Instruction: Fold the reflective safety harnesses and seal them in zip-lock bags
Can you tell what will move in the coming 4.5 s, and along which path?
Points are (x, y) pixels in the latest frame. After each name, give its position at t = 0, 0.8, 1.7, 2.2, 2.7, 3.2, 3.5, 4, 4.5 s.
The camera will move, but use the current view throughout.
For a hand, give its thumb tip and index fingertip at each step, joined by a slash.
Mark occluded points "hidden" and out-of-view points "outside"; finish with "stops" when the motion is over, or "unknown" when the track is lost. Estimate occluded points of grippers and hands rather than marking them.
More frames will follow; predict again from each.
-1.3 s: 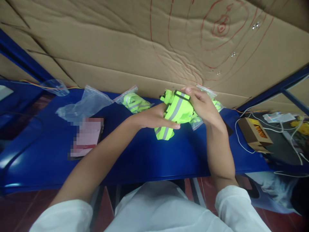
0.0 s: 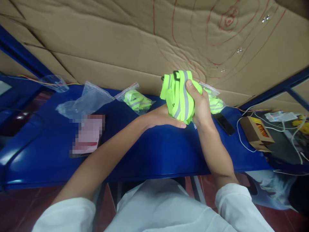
neon yellow reflective harness: (180, 97) (174, 97) (175, 100) (182, 94) (174, 93) (176, 96) (175, 96) (174, 101) (173, 103)
left hand: (187, 126)/(190, 110) (174, 108)/(174, 99) unknown
right hand: (192, 80)/(179, 84) (186, 84)/(178, 80) (183, 93)/(178, 86) (189, 85)/(189, 71) (178, 90)/(182, 70) (183, 95)/(184, 77) (186, 86)/(184, 77) (180, 89)/(175, 84) unknown

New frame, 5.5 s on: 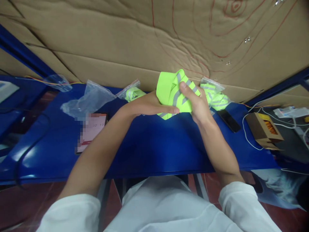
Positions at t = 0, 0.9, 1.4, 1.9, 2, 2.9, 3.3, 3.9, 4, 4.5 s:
neon yellow reflective harness: (176, 92) (172, 91) (174, 111) (177, 122) (179, 120) (188, 118) (187, 121) (185, 127) (184, 127) (179, 130)
clear zip-lock bag: (90, 100) (90, 100) (90, 100) (90, 100) (100, 103) (165, 120) (156, 122) (154, 123) (154, 124) (147, 123)
left hand: (179, 111)/(178, 102) (182, 107)/(168, 74) (178, 99)/(169, 104) (149, 101)/(143, 93) (129, 99)/(115, 83) (171, 134)/(173, 102) (170, 135)/(172, 106) (171, 134)/(172, 110) (172, 137)/(174, 111) (166, 137)/(169, 112)

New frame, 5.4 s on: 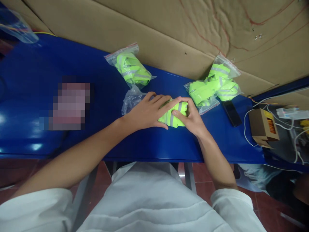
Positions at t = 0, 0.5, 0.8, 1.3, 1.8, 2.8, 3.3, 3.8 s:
neon yellow reflective harness: (174, 114) (177, 110) (176, 109) (169, 110) (142, 117) (160, 132) (162, 132) (163, 132)
clear zip-lock bag: (140, 103) (143, 104) (142, 104) (140, 108) (141, 117) (162, 126) stops
left hand: (166, 126)/(179, 99) (168, 125)/(186, 105) (170, 120)/(190, 105) (174, 121)/(186, 98) (176, 127)/(199, 114) (164, 102)/(163, 107) (163, 102)/(165, 106) (164, 102)/(167, 108)
right hand: (174, 111)/(178, 102) (175, 108)/(181, 101) (176, 106)/(178, 101) (170, 117)/(170, 106) unknown

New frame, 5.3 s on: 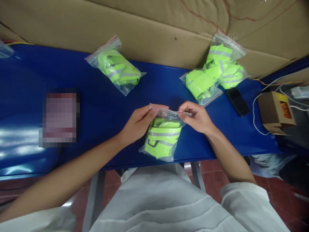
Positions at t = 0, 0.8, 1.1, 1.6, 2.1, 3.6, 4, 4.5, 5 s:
neon yellow reflective harness: (163, 138) (168, 144) (169, 145) (168, 146) (164, 137) (168, 107) (166, 101) (164, 86) (164, 82)
clear zip-lock bag: (163, 133) (168, 140) (169, 141) (168, 143) (164, 132) (168, 104) (165, 100) (164, 85) (160, 78)
zip-lock bag with folded harness: (117, 67) (117, 67) (117, 67) (117, 67) (117, 67) (113, 60) (102, 59) (105, 63) (157, 109)
left hand: (161, 108)/(167, 110) (169, 117)/(176, 113) (170, 119)/(176, 113) (166, 116)/(171, 118) (159, 104)/(166, 112) (106, 68)/(101, 64) (80, 66)/(91, 60) (51, 41)/(88, 45) (140, 93)/(148, 86)
right hand: (177, 115)/(180, 116) (173, 120)/(176, 120) (173, 120)/(176, 121) (170, 121)/(170, 119) (176, 111)/(176, 108) (170, 105)/(168, 95) (163, 125)/(161, 118) (167, 113)/(167, 99) (175, 110)/(170, 107)

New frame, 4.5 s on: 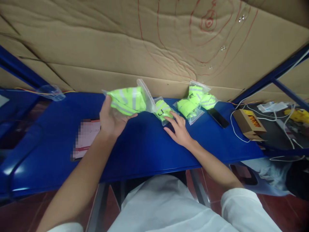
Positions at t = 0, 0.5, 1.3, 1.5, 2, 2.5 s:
zip-lock bag with folded harness: (129, 101) (159, 125) (151, 120) (150, 119) (151, 119) (153, 118)
left hand: (110, 95)/(122, 94) (150, 115)/(152, 112) (166, 135)/(160, 135) (166, 135)/(160, 135) (159, 131)/(158, 134) (164, 133)/(158, 132)
right hand: (166, 128)/(165, 119) (171, 124)/(168, 124) (165, 129)/(166, 133) (164, 129)/(164, 133) (166, 124)/(167, 125) (166, 127)/(165, 128)

